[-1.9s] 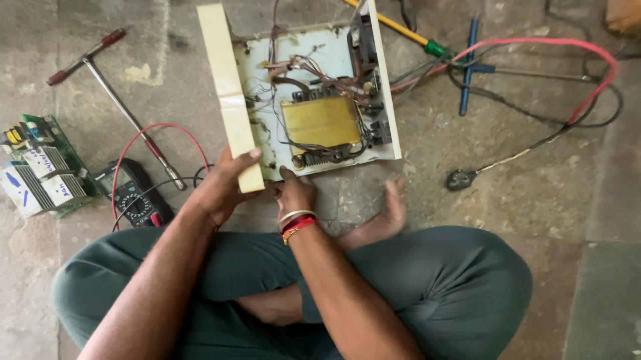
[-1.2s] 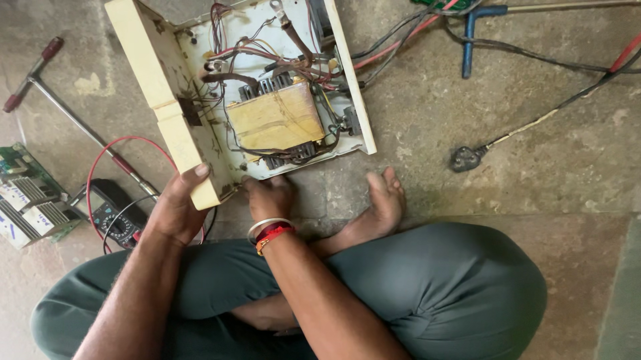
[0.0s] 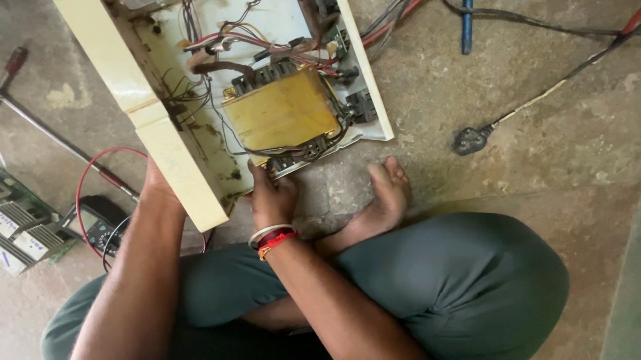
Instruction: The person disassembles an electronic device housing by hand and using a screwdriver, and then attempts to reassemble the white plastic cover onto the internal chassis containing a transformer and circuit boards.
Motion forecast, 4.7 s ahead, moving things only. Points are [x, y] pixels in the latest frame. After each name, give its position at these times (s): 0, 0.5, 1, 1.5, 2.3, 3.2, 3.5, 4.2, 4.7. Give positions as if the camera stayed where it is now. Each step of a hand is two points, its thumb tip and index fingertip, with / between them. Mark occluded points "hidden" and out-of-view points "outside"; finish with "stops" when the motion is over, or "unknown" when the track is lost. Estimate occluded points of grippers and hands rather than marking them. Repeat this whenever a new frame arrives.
cream inverter housing with yellow transformer: [240, 92] [251, 97] [252, 97] [250, 94] outside outside outside outside [316, 23]
left hand: [172, 119]/[191, 123] [157, 121]/[183, 111] [162, 116]/[185, 109] [146, 100]/[162, 106] [234, 75]/[249, 31] [230, 49]/[292, 44] [212, 76]/[279, 58] [183, 75]/[239, 60] outside
right hand: [255, 161]/[252, 165] [256, 161]/[257, 176] [258, 160]/[259, 169] [256, 163]/[255, 162] [345, 120]/[330, 130] [348, 93]/[336, 113] [359, 100]/[345, 121] [307, 123]/[300, 127] [308, 140]/[302, 149]

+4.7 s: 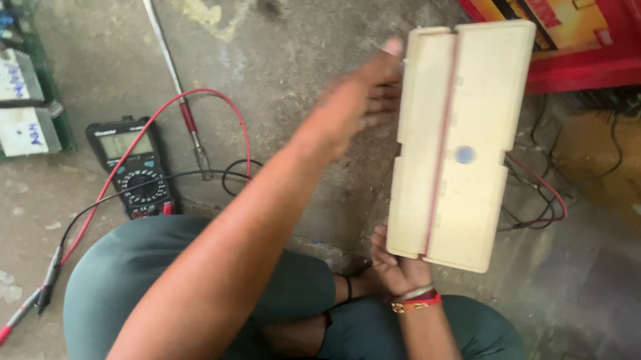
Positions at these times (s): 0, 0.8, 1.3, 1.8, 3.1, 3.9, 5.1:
cream inverter housing with yellow transformer: [459, 148] [358, 151] [354, 146] [345, 153] [349, 154] [338, 144] [321, 132]
left hand: [394, 56]/[394, 82] [341, 80]/[335, 77] [335, 67]/[325, 70] [320, 74]/[310, 71] [336, 233]/[311, 204] [300, 176]/[298, 174] [252, 154]/[267, 163]
right hand: [402, 219]/[390, 223] [327, 221]/[320, 224] [325, 217]/[321, 216] [318, 221]/[315, 217] [321, 218]/[315, 218] [301, 226]/[302, 210] [305, 219]/[303, 211]

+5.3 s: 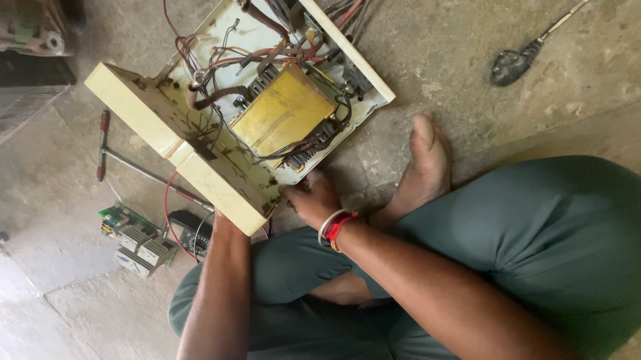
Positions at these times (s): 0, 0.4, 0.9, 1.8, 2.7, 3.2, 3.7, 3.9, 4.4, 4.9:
cream inverter housing with yellow transformer: [245, 100] [254, 100] [249, 100] [245, 106] [247, 112] [253, 106] [251, 96] [254, 100] [266, 112] [268, 119]
left hand: [222, 165]/[241, 158] [205, 163]/[230, 152] [170, 167]/[207, 138] [218, 158]/[209, 150] [221, 166]/[198, 143] [222, 169]/[189, 131] [253, 192]/[209, 168] [252, 179]/[193, 161] [252, 170]/[200, 159] [239, 169]/[196, 145]
right hand: [282, 188]/[284, 178] [289, 184]/[291, 173] [288, 187]/[289, 170] [283, 176]/[286, 180] [273, 193]/[284, 206] [272, 193]/[279, 206] [285, 177]/[280, 174] [283, 174]/[278, 168] [274, 181]/[265, 165] [266, 190]/[261, 174]

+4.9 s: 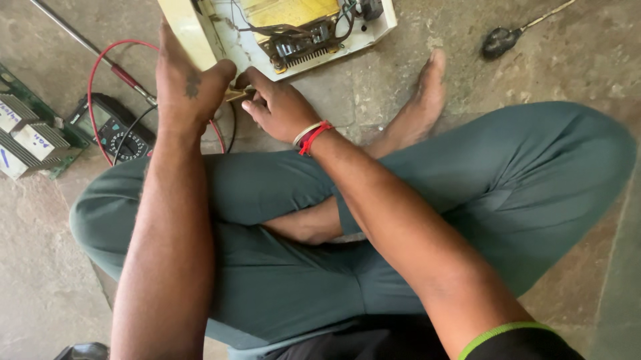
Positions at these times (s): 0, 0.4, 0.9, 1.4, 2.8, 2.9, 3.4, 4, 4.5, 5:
cream inverter housing with yellow transformer: [278, 22] [277, 20] [279, 22] [269, 16] [274, 9] [276, 13] [264, 13] [281, 11] [319, 6] outside
left hand: [225, 64]/[184, 13] [224, 73]/[181, 8] [239, 77]/[183, 20] [241, 84]/[183, 39] [256, 74]/[209, 57] [255, 75]/[197, 61] [244, 81]/[191, 68] [244, 93]/[237, 66] [248, 37]/[267, 24] outside
right hand: [244, 103]/[244, 84] [247, 107]/[248, 87] [252, 109]/[250, 87] [272, 75]/[269, 79] [265, 65]/[263, 69] [266, 66]/[265, 71] [267, 68]/[268, 73] [277, 60]/[275, 68] [329, 23]/[319, 29] outside

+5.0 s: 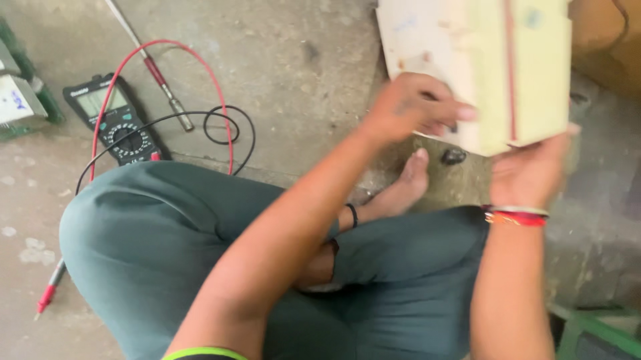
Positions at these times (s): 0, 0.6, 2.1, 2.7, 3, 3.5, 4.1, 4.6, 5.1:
cream inverter housing with yellow transformer: [481, 62] [459, 67] [492, 21] [470, 4] [453, 14] [464, 9] [458, 13] [444, 30] [450, 31]
left hand: [466, 111]/[455, 113] [459, 149]/[467, 136] [466, 28]/[441, 58] [427, 11]/[439, 26] [416, 16]/[412, 26] [392, 21]/[412, 23] [391, 18]/[396, 0] [366, 27]/outside [357, 22]/[403, 2]
right hand: [561, 118]/[522, 92] [542, 133]/[522, 112] [593, 99]/[561, 69] [577, 101]/[520, 78] [559, 102]/[511, 89] [550, 101]/[514, 89] [564, 96]/[508, 85] [530, 113]/[496, 105] [541, 133]/[497, 116]

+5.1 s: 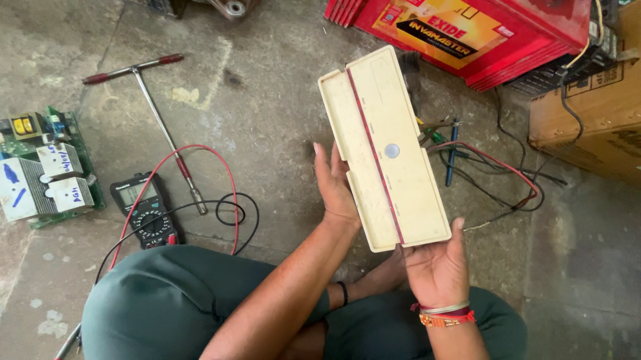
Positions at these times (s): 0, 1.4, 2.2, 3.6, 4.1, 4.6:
cream inverter housing with yellow transformer: [385, 150] [370, 149] [312, 153] [280, 145] [277, 149] [248, 150]
left hand: [316, 146]/[352, 129] [317, 139]/[358, 132] [258, 117]/[260, 130] [245, 93]/[225, 79] [238, 88]/[223, 82] [226, 86]/[213, 77]
right hand: [462, 223]/[431, 208] [438, 194]/[411, 183] [273, 221]/[271, 198] [271, 238]/[264, 226] [269, 218]/[267, 208] [256, 246]/[249, 251]

